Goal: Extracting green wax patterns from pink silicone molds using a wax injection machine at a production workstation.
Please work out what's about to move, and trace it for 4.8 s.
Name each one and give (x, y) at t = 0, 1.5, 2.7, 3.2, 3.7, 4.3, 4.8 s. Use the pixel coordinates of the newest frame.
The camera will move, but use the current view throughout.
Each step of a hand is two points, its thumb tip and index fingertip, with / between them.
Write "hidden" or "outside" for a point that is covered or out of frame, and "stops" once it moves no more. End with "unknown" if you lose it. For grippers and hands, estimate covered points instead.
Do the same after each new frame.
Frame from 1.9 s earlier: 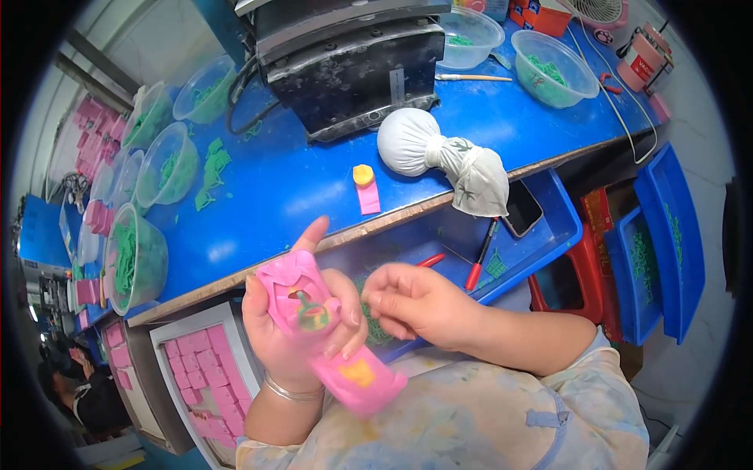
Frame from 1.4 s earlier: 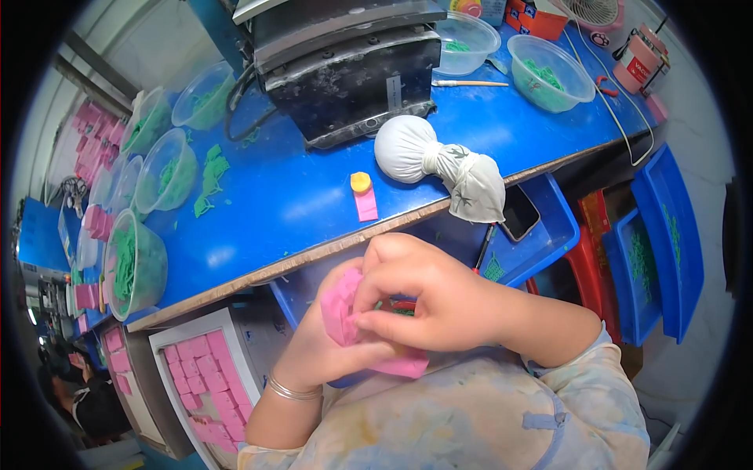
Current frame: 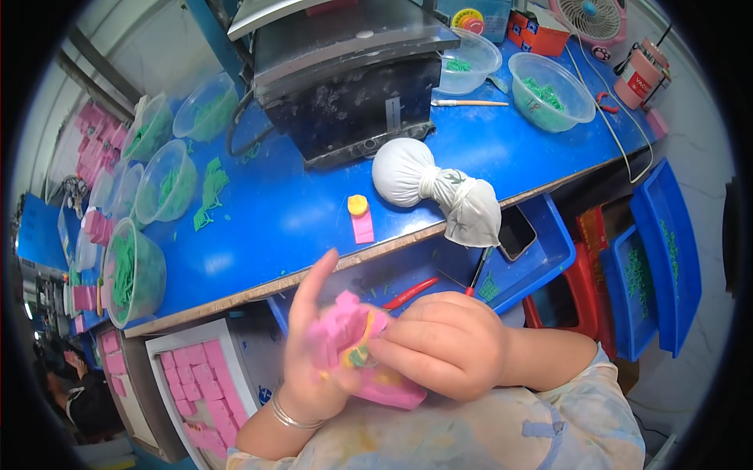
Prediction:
pink silicone mold: (353, 350) (269, 233) (269, 233) (269, 233) (269, 233) (289, 232) (291, 300)
pink and yellow mold insert: (360, 219) (360, 219) (360, 219) (360, 219) (360, 219) (353, 220) (348, 345)
green wax ring pattern: (358, 355) (391, 374) (374, 361) (377, 358) (322, 310) hidden hidden
left hand: (363, 383)/(326, 258) (405, 362)/(392, 359) (397, 358)/(394, 351) (396, 358)/(385, 349) (318, 310)/(312, 302) (301, 257)/(271, 224) (335, 325)/(293, 272)
right hand: (399, 364)/(384, 342) (401, 338)/(395, 317) (403, 371)/(390, 362) (404, 366)/(392, 359) (398, 319)/(392, 304) (364, 237)/(369, 206) (367, 333)/(357, 317)

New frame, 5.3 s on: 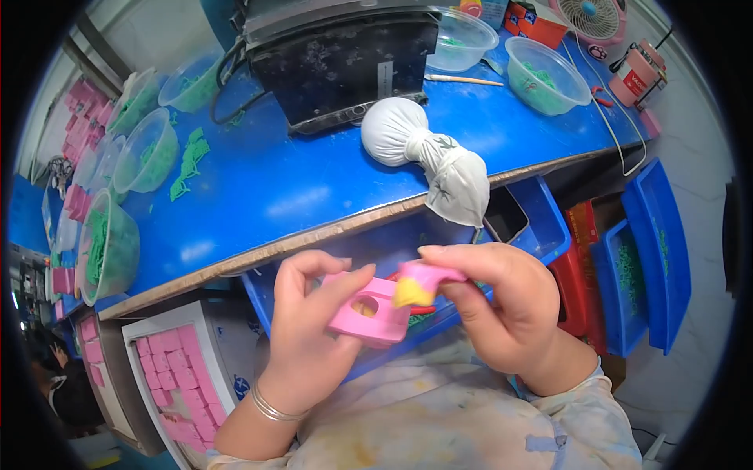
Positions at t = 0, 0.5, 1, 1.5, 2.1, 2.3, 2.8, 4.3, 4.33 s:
pink silicone mold: (369, 314) (396, 346) (398, 350) (393, 327) (399, 339) (375, 301) (365, 301) (250, 199) (258, 208)
pink and yellow mold insert: (424, 283) (404, 323) (408, 329) (393, 317) (396, 325) (375, 297) hidden hidden hidden
clear plastic plate: (335, 7) (335, 7) (335, 7) (335, 7) (335, 7) (335, 7) (335, 7) (333, 325) (341, 318)
left hand: (359, 314)/(360, 268) (382, 350)/(390, 306) (402, 350)/(392, 322) (381, 317)/(370, 297) (388, 323)/(392, 297) (369, 302)/(365, 256) (369, 336)/(358, 269) (281, 242)/(217, 169) (291, 259)/(228, 187)
right hand: (444, 286)/(437, 250) (397, 345)/(416, 309) (393, 280)/(399, 312) (388, 338)/(387, 295) (390, 354)/(388, 327) (402, 303)/(404, 273) (377, 329)/(384, 278) (413, 377)/(359, 343) (414, 374)/(360, 339)

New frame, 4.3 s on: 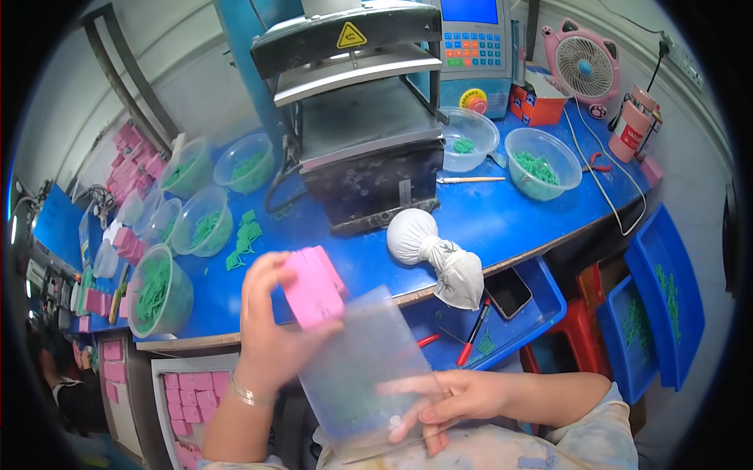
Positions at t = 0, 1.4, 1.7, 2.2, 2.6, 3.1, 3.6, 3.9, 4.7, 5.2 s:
pink silicone mold: (313, 287) (335, 271) (336, 275) (272, 357) (202, 429) (201, 426) hidden hidden hidden hidden
clear plastic plate: (368, 370) (391, 143) (384, 135) (409, 89) hidden hidden hidden (375, 140) stops
pink silicone mold: hidden hidden hidden (178, 448) (178, 448) (182, 447) (168, 417) (299, 406) (395, 348) (354, 334)
pink and yellow mold insert: hidden hidden hidden hidden hidden hidden hidden hidden (396, 356) (357, 242)
left hand: (334, 325)/(292, 270) (363, 288)/(310, 237) (366, 293)/(307, 238) (279, 367)/(272, 366) (208, 430)/(192, 429) (208, 458)/(194, 454) (217, 426)/(192, 412) (359, 398)/(322, 371) (309, 377)/(308, 363) (273, 361)/(283, 321)
right hand: (421, 415)/(382, 389) (479, 131)/(441, 143) (467, 124)/(453, 162) (498, 108)/(484, 130) (492, 119)/(486, 129) (488, 117)/(478, 128) (408, 293)/(418, 282) (319, 420)/(336, 373) (406, 334)/(387, 365) (384, 306)/(379, 313)

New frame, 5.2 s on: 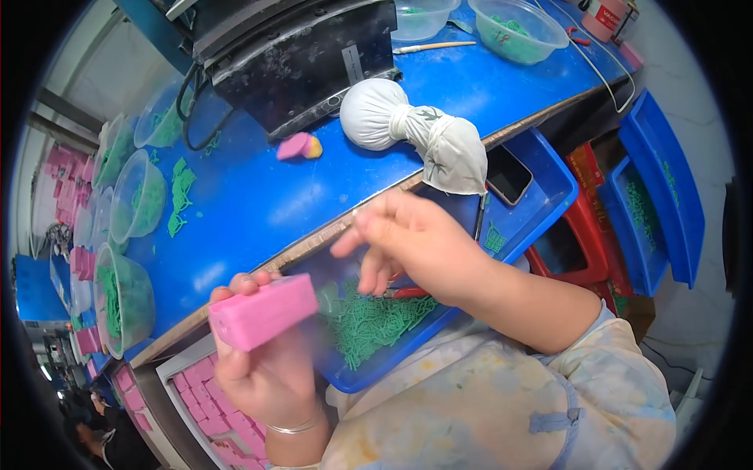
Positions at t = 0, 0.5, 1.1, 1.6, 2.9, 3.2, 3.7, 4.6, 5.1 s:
pink silicone mold: (264, 311) (375, 340) (318, 384) (347, 357) (350, 328) (354, 329) (360, 331) (264, 302) (228, 222)
green wax ring pattern: hidden hidden (307, 354) (362, 348) hidden (353, 326) (359, 328) (391, 230) (359, 279)
left hand: (231, 346)/(229, 285) (422, 356)/(353, 286) (235, 329)/(306, 301) (269, 307)/(322, 273) (299, 302)/(342, 266) (300, 305)/(343, 267) (302, 307)/(353, 272) (263, 298)/(213, 254) (364, 306)/(318, 263)
right hand: (354, 221)/(351, 232) (369, 319)/(357, 346) (372, 373)/(379, 329) (381, 329)/(371, 328) (377, 332)/(362, 312) (379, 332)/(373, 316) (378, 331)/(378, 317) (424, 249)/(396, 238) (399, 293)/(376, 254)

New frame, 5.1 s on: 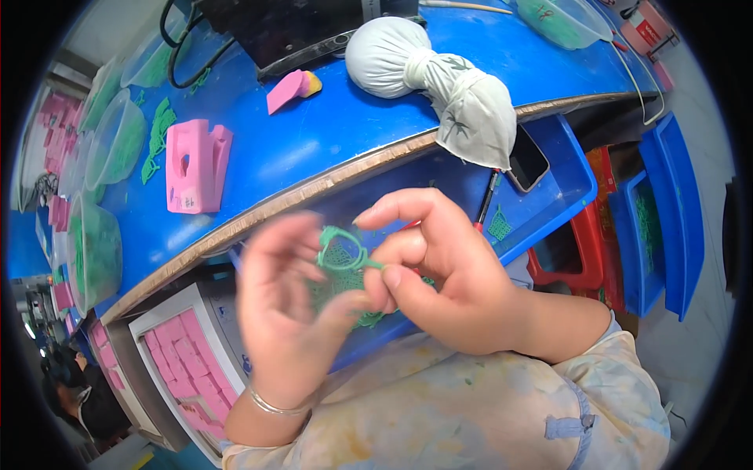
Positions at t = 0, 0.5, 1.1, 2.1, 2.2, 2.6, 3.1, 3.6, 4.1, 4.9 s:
pink silicone mold: (196, 167) (196, 167) (196, 167) (196, 167) (196, 167) (196, 167) (196, 167) (196, 167) (196, 167) (268, 289)
pink and yellow mold insert: (293, 90) (293, 90) (293, 90) (293, 90) (293, 90) (293, 90) (293, 90) (293, 90) (293, 90) (281, 186)
green wax ring pattern: (342, 250) (331, 284) (338, 289) (347, 284) (350, 285) (355, 286) (315, 261) (282, 271) hidden hidden
left hand: (344, 284)/(294, 226) (368, 297)/(348, 284) (375, 298)/(358, 287) (342, 292)/(328, 276) (340, 293)/(330, 279) (347, 297)/(337, 290) (297, 276)/(308, 272) (276, 279)/(266, 286) (163, 166)/(139, 157) (295, 278)/(266, 255)
right hand: (388, 274)/(366, 223) (381, 252)/(373, 242) (361, 296)/(350, 289) (370, 287)/(362, 277) (371, 285)/(365, 277) (375, 282)/(367, 273) (386, 252)/(375, 280) (365, 286)/(370, 281) (371, 261)/(376, 245) (317, 212)/(306, 166)

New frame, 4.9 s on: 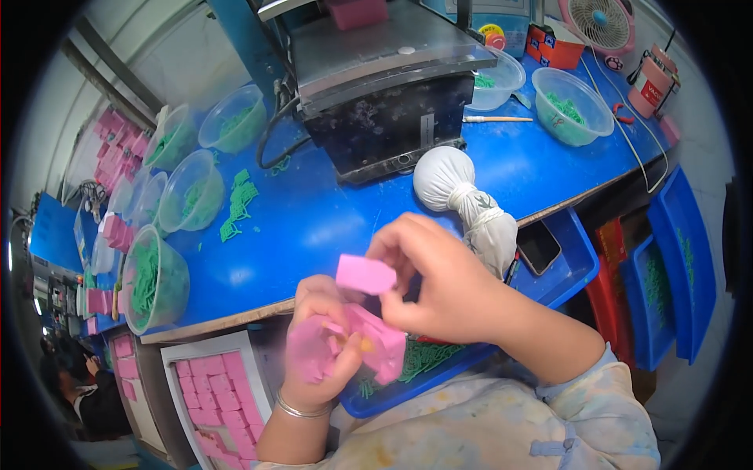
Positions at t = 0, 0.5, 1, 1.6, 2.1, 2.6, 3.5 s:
pink silicone mold: (347, 343) (362, 333) (417, 346) (410, 373) (431, 404) (440, 394) (438, 351)
pink and yellow mold insert: (366, 275) (422, 342) (463, 295) (423, 353) (433, 365) (443, 374) hidden
left hand: (360, 338)/(344, 319) (383, 313)/(367, 284) (400, 347)/(400, 317) (392, 361)/(406, 330) (437, 387)/(428, 366) (438, 392)/(420, 371) (433, 347)/(411, 320)
right hand: (387, 295)/(383, 263) (429, 360)/(417, 317) (466, 294)/(438, 262) (430, 384)/(435, 352) (414, 365)/(424, 354) (417, 353)/(431, 350) (431, 356)/(411, 326)

